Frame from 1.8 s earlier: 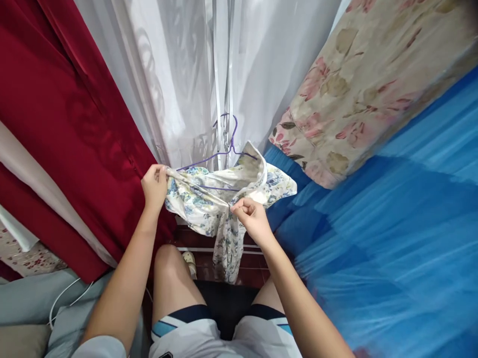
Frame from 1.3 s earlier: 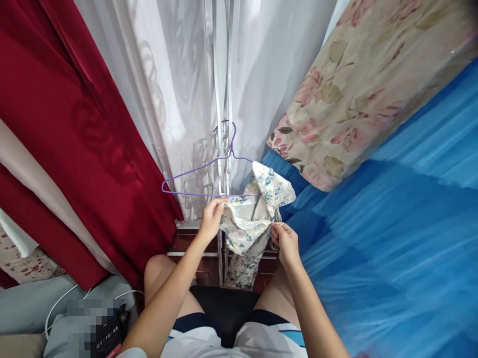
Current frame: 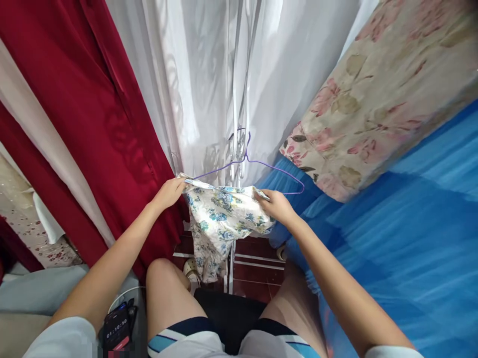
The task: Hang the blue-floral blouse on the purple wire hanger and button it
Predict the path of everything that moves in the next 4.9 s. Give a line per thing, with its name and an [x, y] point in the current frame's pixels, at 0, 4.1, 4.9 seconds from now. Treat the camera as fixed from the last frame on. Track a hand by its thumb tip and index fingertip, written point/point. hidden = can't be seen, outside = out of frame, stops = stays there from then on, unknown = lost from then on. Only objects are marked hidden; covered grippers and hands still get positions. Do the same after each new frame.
right hand: [255, 197]/[257, 203] [234, 237]/[237, 239] [221, 236]/[226, 242]

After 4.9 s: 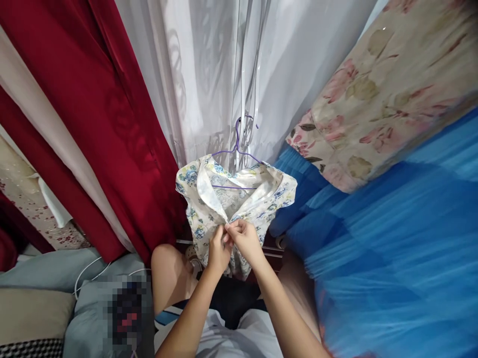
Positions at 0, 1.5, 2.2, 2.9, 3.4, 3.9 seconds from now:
blue-floral blouse: [233, 209] [243, 208] [249, 257] [264, 219] [240, 220] [239, 213]
right hand: [225, 224]/[229, 229] [234, 213]/[237, 217] [262, 231]/[266, 233] [292, 160]/[290, 163] [268, 170]/[272, 179] [271, 173]/[273, 177]

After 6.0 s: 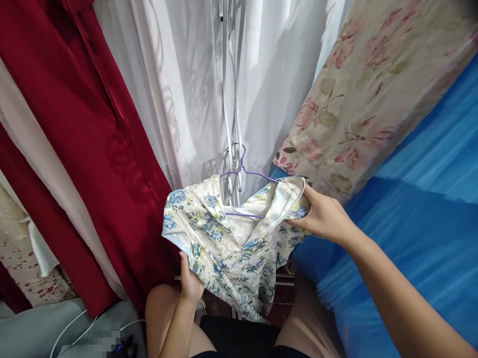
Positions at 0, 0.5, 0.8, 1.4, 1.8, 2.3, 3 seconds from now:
blue-floral blouse: [233, 244] [241, 247] [238, 245] [244, 237] [247, 236] [241, 232] [268, 251]
right hand: [286, 216]/[290, 190] [286, 249]/[288, 247] [238, 261]/[242, 271] [257, 217]/[269, 231] [247, 189]/[252, 196] [242, 211]/[245, 215] [291, 239]/[295, 244]

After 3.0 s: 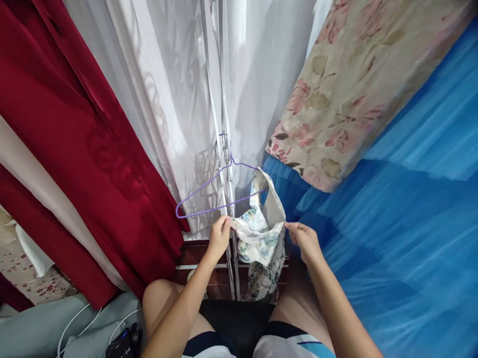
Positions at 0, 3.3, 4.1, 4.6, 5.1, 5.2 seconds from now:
blue-floral blouse: [260, 237] [235, 233] hidden hidden [215, 237] [216, 233]
purple wire hanger: [228, 176] [228, 176] hidden hidden [213, 175] [213, 175]
left hand: [232, 220]/[234, 227] [172, 195]/[177, 192] unknown
right hand: [283, 224]/[286, 229] [292, 197]/[275, 207] unknown

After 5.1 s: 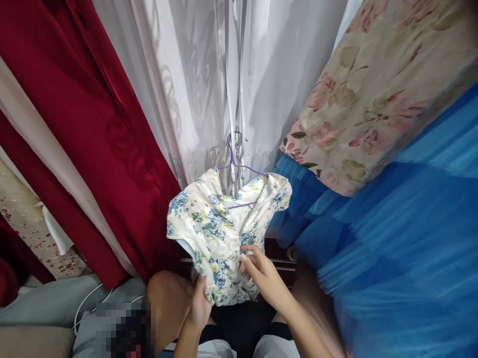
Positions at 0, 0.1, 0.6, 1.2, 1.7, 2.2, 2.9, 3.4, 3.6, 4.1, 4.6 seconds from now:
blue-floral blouse: [224, 234] [225, 230] [225, 233] [236, 218] [229, 229] [227, 220] [252, 246] [282, 264] [282, 234] [250, 232] [233, 217]
right hand: [244, 257]/[241, 254] [238, 245]/[237, 248] [238, 243]/[243, 252] [240, 233]/[246, 246] [233, 183]/[234, 188] [232, 200]/[238, 208] [245, 251]/[246, 241] [287, 229]/[287, 231] [295, 193]/[296, 193] [264, 181]/[268, 187] [263, 182]/[260, 185]

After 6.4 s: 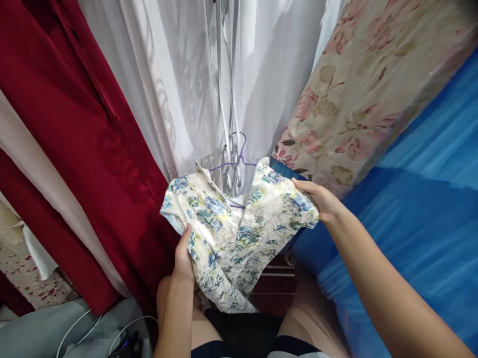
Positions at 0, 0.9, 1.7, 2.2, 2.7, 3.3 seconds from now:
blue-floral blouse: [232, 231] [239, 239] [242, 232] [245, 240] [239, 216] [276, 237]
purple wire hanger: [240, 167] [245, 178] stops
left hand: [189, 223]/[198, 213] [215, 258]/[207, 249] [254, 276]/[258, 283] [243, 199]/[247, 190] [172, 188]/[176, 190] [252, 233]/[257, 236]
right hand: [289, 181]/[281, 189] [246, 247]/[252, 262] [255, 199]/[256, 202] [255, 197]/[256, 202] [251, 229]/[254, 236] [291, 250]/[287, 251]

